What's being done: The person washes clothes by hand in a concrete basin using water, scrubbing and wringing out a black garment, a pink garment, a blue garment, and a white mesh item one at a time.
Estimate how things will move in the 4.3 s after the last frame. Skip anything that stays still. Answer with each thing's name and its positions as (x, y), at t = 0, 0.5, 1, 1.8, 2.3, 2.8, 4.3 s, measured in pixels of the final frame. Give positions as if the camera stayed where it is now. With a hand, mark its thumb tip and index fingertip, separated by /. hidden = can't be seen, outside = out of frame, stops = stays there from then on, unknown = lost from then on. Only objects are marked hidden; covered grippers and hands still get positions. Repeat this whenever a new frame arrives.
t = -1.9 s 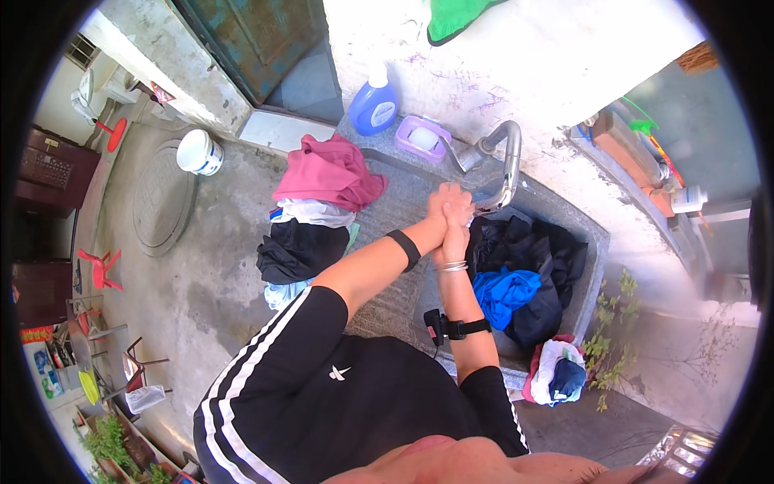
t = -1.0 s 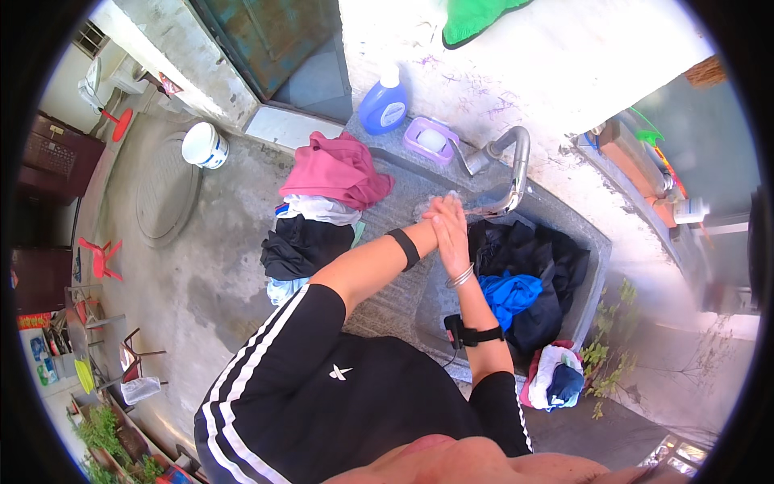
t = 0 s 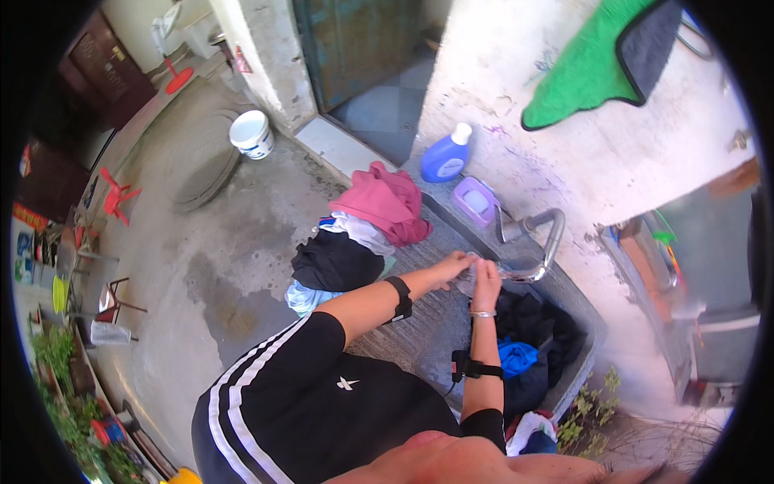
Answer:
small white-grey mesh garment: (467, 276) (468, 278) (457, 268) (471, 269) (437, 269) (459, 278) hidden
left hand: (474, 257)/(470, 263) (475, 259)/(477, 260) (462, 254)/(468, 268) (436, 232)/(434, 228) (431, 270)/(424, 261) (463, 255)/(467, 262) (482, 293)/(484, 270)
right hand: (480, 262)/(476, 269) (485, 268)/(481, 268) (452, 265)/(456, 269) (524, 273)/(519, 272) (453, 273)/(461, 274) (477, 267)/(477, 268) (488, 262)/(493, 265)

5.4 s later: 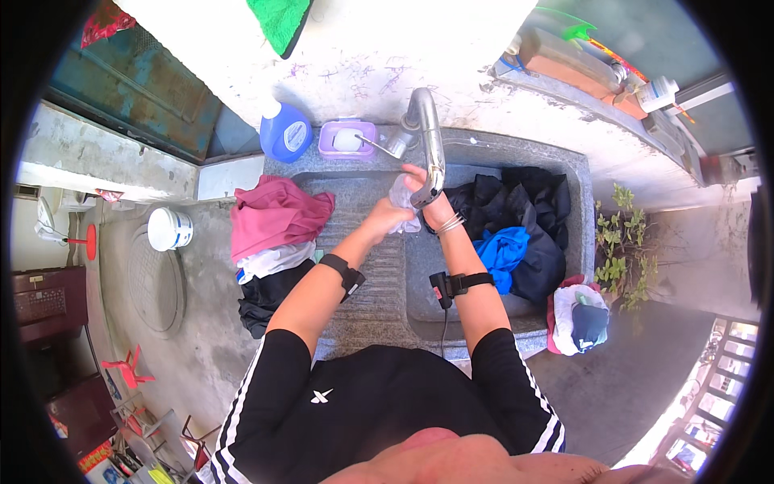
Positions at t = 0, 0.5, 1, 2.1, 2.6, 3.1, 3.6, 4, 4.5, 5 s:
small white-grey mesh garment: (404, 201) (397, 212) (398, 211) (371, 223) (377, 224) (371, 228) (381, 226) (378, 225) (394, 219) (397, 215)
left hand: (413, 215)/(411, 204) (414, 221)/(406, 211) (398, 210)/(392, 203) (364, 251)/(348, 228) (353, 228)/(350, 224) (363, 237)/(349, 219) (352, 222)/(342, 217) (360, 231)/(349, 220) (381, 194)/(394, 197) (385, 193)/(407, 197)
right hand: (409, 179)/(406, 176) (393, 191)/(401, 193) (411, 194)/(410, 197) (392, 210)/(405, 196) (401, 223)/(404, 215) (390, 214)/(387, 218) (408, 200)/(412, 193) (399, 200)/(403, 194) (393, 192)/(401, 192) (394, 190)/(400, 193)

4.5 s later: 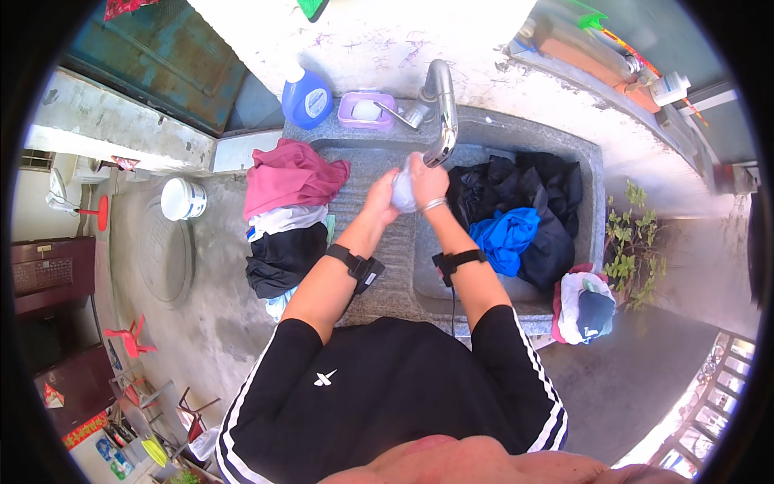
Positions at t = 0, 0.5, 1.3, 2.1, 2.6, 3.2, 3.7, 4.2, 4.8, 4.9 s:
small white-grey mesh garment: (404, 190) (408, 185) (412, 188) (409, 229) (522, 302) (520, 319) (441, 268) (347, 257) (358, 294) (357, 296)
pink garment: (293, 178) (293, 178) (293, 178) (293, 178) (301, 172) (325, 152) (394, 199) (385, 198) (376, 186) (377, 197)
left hand: (392, 164)/(405, 168) (396, 163)/(418, 169) (396, 164)/(410, 170) (408, 225)/(391, 191) (287, 196)/(263, 159) (295, 141)/(299, 133) (383, 226)/(372, 199) (354, 248)/(348, 236) (376, 293)/(377, 271) (376, 270)/(371, 242)
right hand: (404, 163)/(412, 164) (405, 160)/(411, 164) (405, 168)/(404, 166) (419, 203)/(408, 200) (527, 284)/(530, 278) (532, 304)/(532, 299) (448, 247)/(448, 235) (384, 186)/(399, 165) (398, 176)/(411, 156) (387, 198)/(410, 160)

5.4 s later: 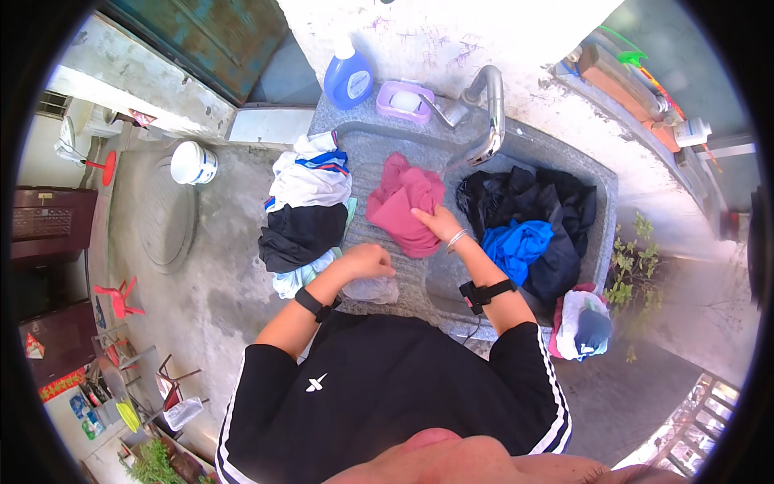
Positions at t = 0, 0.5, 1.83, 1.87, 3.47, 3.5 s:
left hand: (389, 272)/(385, 264) (395, 218)/(384, 199) (396, 239)/(396, 216) (397, 238)/(396, 216) (414, 218)/(416, 197) (415, 217)/(417, 196)
right hand: (414, 211)/(420, 202) (401, 216)/(406, 216) (398, 189)/(409, 178) (394, 195)/(405, 184) (418, 202)/(421, 202) (420, 200)/(423, 201)

